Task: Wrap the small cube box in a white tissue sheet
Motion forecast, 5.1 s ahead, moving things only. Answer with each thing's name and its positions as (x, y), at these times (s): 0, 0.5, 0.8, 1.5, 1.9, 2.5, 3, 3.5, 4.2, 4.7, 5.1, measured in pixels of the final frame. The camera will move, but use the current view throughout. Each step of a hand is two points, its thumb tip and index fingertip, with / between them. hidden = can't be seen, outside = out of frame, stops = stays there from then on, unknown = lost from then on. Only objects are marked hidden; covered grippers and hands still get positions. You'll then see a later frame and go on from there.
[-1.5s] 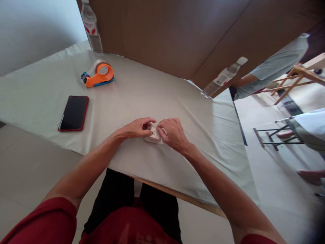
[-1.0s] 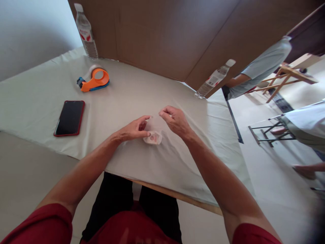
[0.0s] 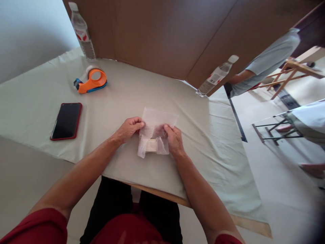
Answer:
small beige cube box: (151, 145) (150, 144) (150, 142) (151, 138) (151, 138) (196, 143) (198, 144) (198, 144) (196, 146) (149, 132) (150, 132)
white tissue sheet: (155, 133) (153, 133) (154, 129) (152, 129) (150, 140) (151, 138) (153, 140) (153, 128) (153, 132) (149, 136) (149, 136)
left hand: (147, 124)/(145, 126) (147, 134)/(142, 130) (135, 121)/(134, 118) (145, 128)/(147, 123) (139, 136)/(146, 132) (142, 139)/(147, 135) (140, 127)/(137, 127) (138, 122)/(139, 116) (147, 149)/(153, 127) (136, 134)/(147, 119) (135, 136)/(148, 122)
right hand: (163, 124)/(159, 127) (162, 123)/(153, 126) (170, 120)/(165, 124) (163, 133)/(159, 131) (157, 150)/(155, 145) (195, 146)/(203, 137) (170, 149)/(171, 137) (166, 136)/(164, 130) (193, 148)/(196, 141) (150, 139)/(149, 127) (151, 138)/(149, 127)

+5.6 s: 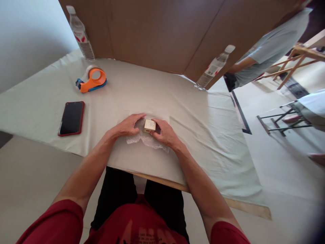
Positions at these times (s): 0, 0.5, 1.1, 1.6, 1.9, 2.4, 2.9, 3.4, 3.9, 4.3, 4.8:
white tissue sheet: (149, 130) (149, 130) (151, 115) (150, 114) (151, 114) (152, 115) (152, 116) (148, 117) (148, 116) stops
left hand: (136, 130)/(147, 115) (137, 126)/(145, 113) (147, 133)/(145, 126) (146, 125)/(141, 127) (146, 124)/(141, 127) (146, 125)/(140, 127) (146, 126)/(140, 127) (136, 125)/(137, 120) (133, 126)/(126, 122) (139, 126)/(131, 125) (139, 127)/(137, 124)
right hand: (151, 132)/(149, 121) (155, 142)/(153, 126) (155, 129)/(154, 131) (152, 125)/(154, 126) (152, 125)/(154, 126) (151, 125)/(153, 127) (154, 125)/(152, 126) (146, 132)/(144, 128) (144, 131)/(144, 129) (143, 130)/(142, 128) (144, 130)/(141, 122)

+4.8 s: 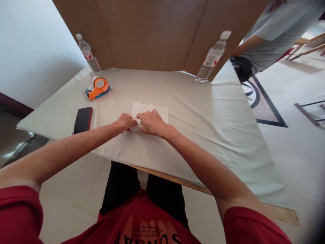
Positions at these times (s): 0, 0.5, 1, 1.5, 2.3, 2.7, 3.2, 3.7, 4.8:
small beige cube box: hidden hidden hidden (147, 124) (151, 129) (152, 129) hidden hidden hidden
white tissue sheet: (145, 113) (142, 112) (147, 111) (150, 118) (153, 120) (152, 118) (150, 115) (146, 114) (148, 117)
left hand: (137, 125)/(135, 122) (136, 124)/(134, 123) (140, 120)/(140, 120) (143, 124)/(145, 124) (144, 127)/(149, 125) (146, 128)/(151, 127) (147, 128)/(151, 124) (146, 125)/(144, 125) (147, 126)/(150, 125)
right hand: (141, 127)/(138, 120) (142, 126)/(144, 126) (142, 126)/(143, 127) (152, 122)/(152, 120) unknown

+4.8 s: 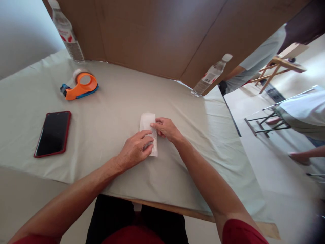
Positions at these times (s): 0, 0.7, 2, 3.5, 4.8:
white tissue sheet: (149, 131) (151, 132) (149, 141) (144, 136) (148, 138)
left hand: (150, 144)/(153, 143) (149, 143)/(151, 140) (146, 142)/(145, 131) (145, 142)/(140, 136) (148, 142)/(146, 137)
right hand: (150, 124)/(151, 123) (150, 125)/(148, 124) (150, 142)/(143, 140) (147, 135)/(144, 127) (150, 142)/(147, 130)

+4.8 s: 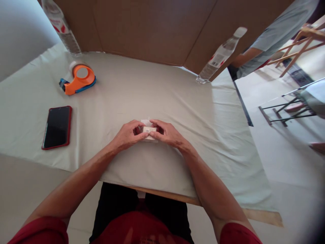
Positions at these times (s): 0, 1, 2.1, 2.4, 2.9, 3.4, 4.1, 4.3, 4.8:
left hand: (148, 133)/(146, 129) (148, 133)/(147, 130) (148, 134)/(146, 130) (148, 135)/(146, 120) (149, 134)/(145, 116) (150, 134)/(147, 117) (149, 133)/(148, 129) (149, 132)/(148, 129) (141, 124)/(142, 123)
right hand: (150, 133)/(148, 122) (154, 124)/(155, 122) (151, 124)/(150, 117) (152, 125)/(150, 119) (151, 135)/(150, 121) (152, 126)/(150, 122) (152, 132)/(146, 130) (151, 138)/(146, 131) (163, 133)/(166, 121)

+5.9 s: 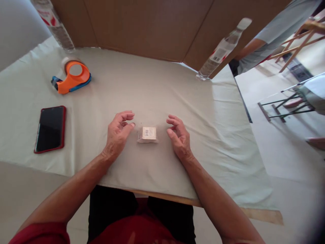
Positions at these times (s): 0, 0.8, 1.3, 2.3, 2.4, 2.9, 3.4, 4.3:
small beige cube box: (149, 134) (148, 135) (149, 135) (149, 135) (149, 135) (149, 135) (150, 134) (148, 151)
left hand: (134, 124)/(135, 117) (144, 133)/(140, 114) (142, 130)/(139, 115) (140, 131)/(142, 116) (140, 131)/(142, 116) (142, 132)/(144, 118) (142, 132)/(144, 119) (147, 129)/(148, 128)
right hand: (168, 129)/(167, 120) (150, 144)/(155, 118) (184, 133)/(186, 121) (176, 134)/(172, 134) (159, 125)/(155, 127) (153, 133)/(150, 132) (153, 124)/(152, 127) (169, 103)/(168, 109)

